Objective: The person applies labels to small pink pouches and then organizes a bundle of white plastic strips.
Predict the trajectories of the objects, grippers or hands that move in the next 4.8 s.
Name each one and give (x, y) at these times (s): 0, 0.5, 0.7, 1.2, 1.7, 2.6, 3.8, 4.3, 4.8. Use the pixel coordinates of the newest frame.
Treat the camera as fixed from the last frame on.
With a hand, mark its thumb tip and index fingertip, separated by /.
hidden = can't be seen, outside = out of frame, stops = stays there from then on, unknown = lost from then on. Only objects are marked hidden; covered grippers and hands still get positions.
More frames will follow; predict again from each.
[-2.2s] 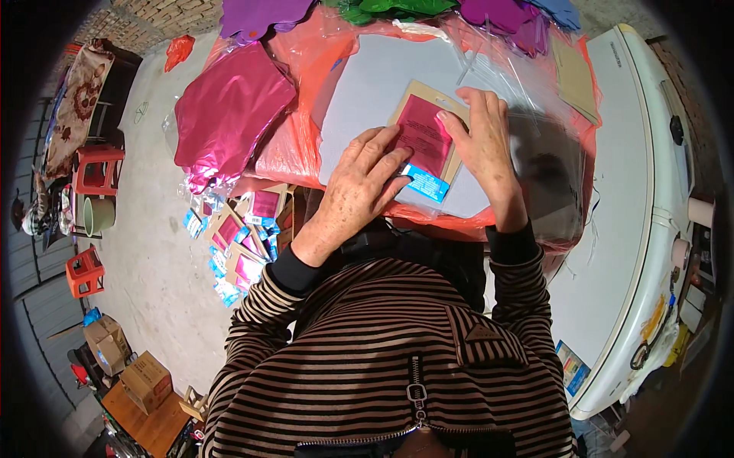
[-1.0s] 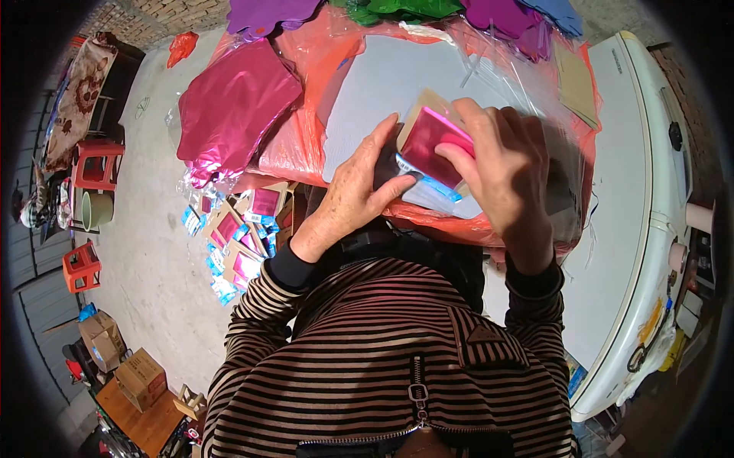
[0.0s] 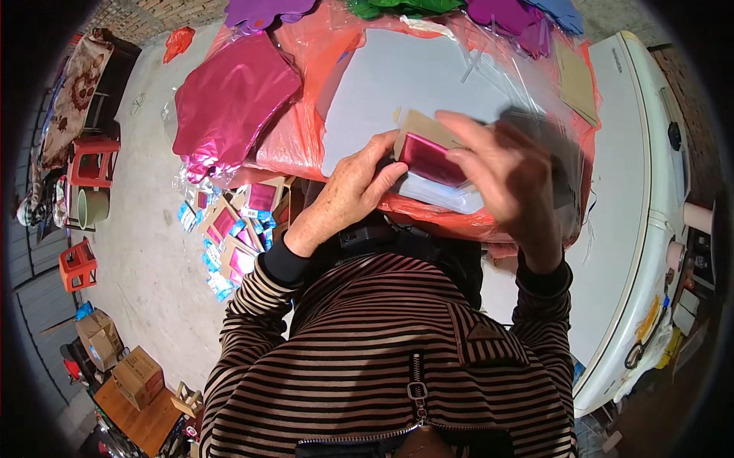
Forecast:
pink foil pouch in clear packet with cardboard backing and blue label: (434, 152) (443, 153) (448, 143) (451, 147) (444, 139) (429, 160) stops
left hand: (404, 167)/(404, 135) (390, 155)/(390, 148) (388, 144)/(390, 133) (398, 148)/(408, 127) (392, 154)/(391, 149) (403, 165)/(388, 132) (435, 218)/(441, 154) (433, 206)/(442, 154) (432, 209)/(441, 154)
right hand: (463, 155)/(452, 121) (463, 183)/(468, 166) (467, 175)/(472, 157) (476, 163)/(480, 152) (470, 159)/(476, 158) (457, 193)/(476, 160) (460, 162)/(448, 138) (460, 184)/(456, 157) (434, 228)/(439, 190)

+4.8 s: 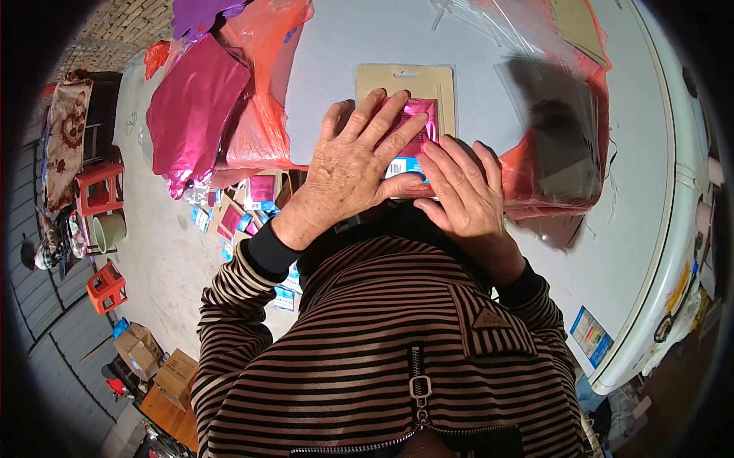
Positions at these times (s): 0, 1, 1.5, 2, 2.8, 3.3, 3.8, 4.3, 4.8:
pink foil pouch in clear packet with cardboard backing and blue label: (407, 129) (403, 104) stops
left hand: (423, 180)/(423, 116) (430, 157)/(433, 96) (439, 156)/(450, 98) (438, 153)/(456, 96) (438, 155)/(445, 89) (435, 154)/(439, 85) (431, 160)/(431, 91) (420, 163)/(425, 94) (428, 166)/(430, 94)
right hand: (430, 200)/(427, 157) (447, 184)/(449, 164) (454, 185)/(453, 168) (466, 180)/(464, 169) (457, 170)/(455, 168) (399, 228)/(403, 230) (453, 211)/(455, 180) (440, 167)/(442, 161) (444, 170)/(445, 166)

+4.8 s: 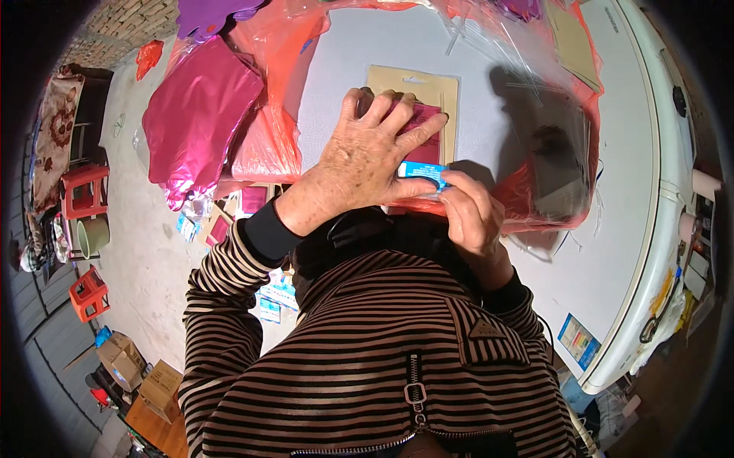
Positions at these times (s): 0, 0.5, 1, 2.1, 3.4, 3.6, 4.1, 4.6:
left hand: (435, 187)/(440, 118) (432, 179)/(440, 116) (379, 208)/(406, 135) (379, 158)/(368, 152) (358, 148)/(350, 117) (355, 151)/(348, 122) (367, 193)/(349, 167) (371, 187)/(353, 178)
right hand: (448, 191)/(450, 188) (443, 184)/(447, 177) (452, 177)/(453, 174) (441, 180)/(456, 177) (452, 157)/(467, 156) (454, 153)/(469, 154) (455, 180)/(467, 184) (457, 179)/(469, 179)

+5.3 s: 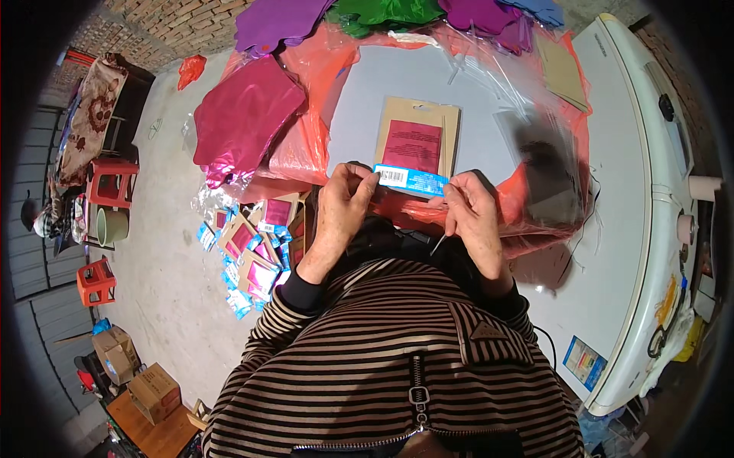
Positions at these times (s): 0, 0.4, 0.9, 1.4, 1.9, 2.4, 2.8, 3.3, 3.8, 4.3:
pink foil pouch in clear packet with cardboard backing and blue label: (414, 147) (413, 148) (396, 155) (388, 158) (401, 163) (180, 206) (261, 252) (251, 249) hidden hidden
left hand: (372, 177)/(366, 176) (368, 179)/(367, 171) (369, 200)/(383, 201) (360, 208)/(375, 199) (364, 208)/(387, 201) (179, 248)/(195, 246) (243, 276)/(257, 277) (324, 270)/(325, 260) (245, 212)/(238, 204) (242, 156)/(238, 142)
right hand: (447, 187)/(446, 190) (455, 185)/(449, 186) (446, 205)/(451, 223) (447, 202)/(447, 225) (455, 210)/(440, 229) (473, 186)/(457, 208) (447, 188)/(435, 193) (461, 210)/(449, 207) (593, 302)/(585, 279) (630, 257)/(657, 246)

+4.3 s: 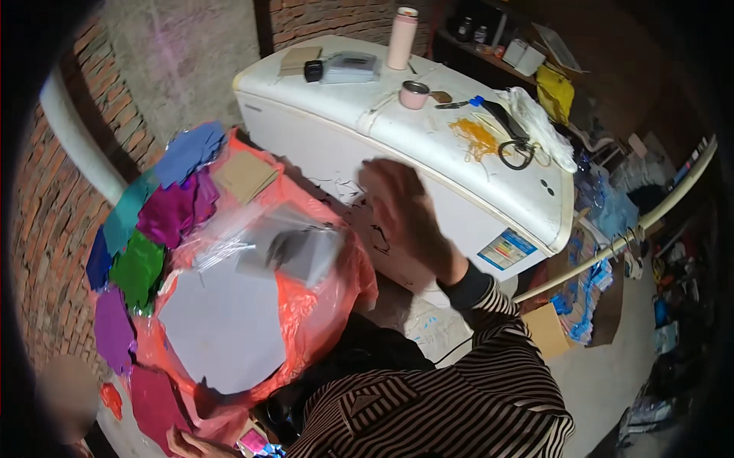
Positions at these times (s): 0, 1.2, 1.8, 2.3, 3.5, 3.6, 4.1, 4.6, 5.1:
bundle of white plastic strips: (541, 126) (548, 114) (539, 28) (556, 49) (177, 342) (168, 348) (206, 376) (227, 367) (248, 362)
left hand: (178, 432)/(169, 427) (217, 381)/(217, 369) (228, 382)/(224, 370) (236, 367)/(234, 356) (231, 353)/(211, 328) (195, 373)/(180, 351) (255, 401)/(254, 359) (228, 372)/(248, 350) (227, 369)/(224, 349)
right hand: (382, 202)/(376, 168) (564, 124)/(566, 123) (588, 6)/outside outside (189, 261)/(170, 238) (187, 273)/(170, 256) (193, 334)/(177, 336) (280, 354)/(282, 344) (387, 307)/(392, 307)

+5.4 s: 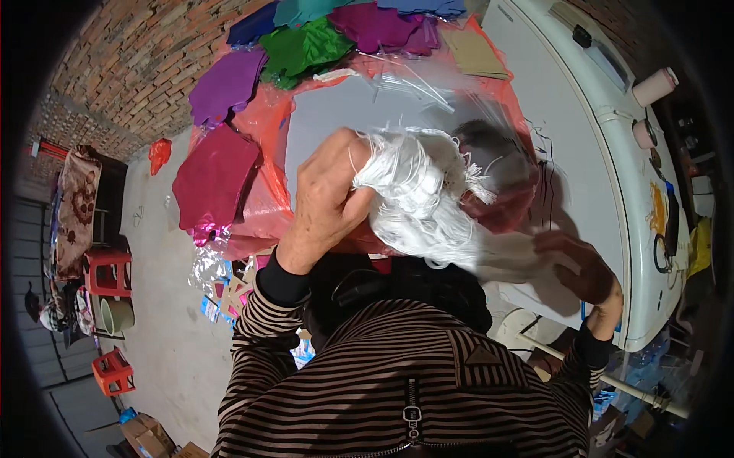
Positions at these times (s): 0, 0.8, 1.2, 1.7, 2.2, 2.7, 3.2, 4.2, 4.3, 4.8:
bundle of white plastic strips: (424, 204) (450, 188) (433, 187) (424, 187) (449, 171) (496, 225) (560, 232) (445, 145) (494, 126) (378, 158)
left hand: (369, 177)/(374, 154) (406, 149)/(431, 115) (416, 149)/(433, 129) (409, 145)/(441, 142) (426, 138)/(457, 122) (453, 167)/(471, 155) (492, 258)/(498, 218) (112, 61)/(126, 23) (130, 72)/(136, 49) (307, 85)/(324, 48)
right hand: (559, 270)/(548, 258) (501, 168)/(514, 144) (500, 148)/(507, 128) (526, 147)/(534, 119) (459, 205)/(479, 179) (670, 200)/(673, 177) unknown

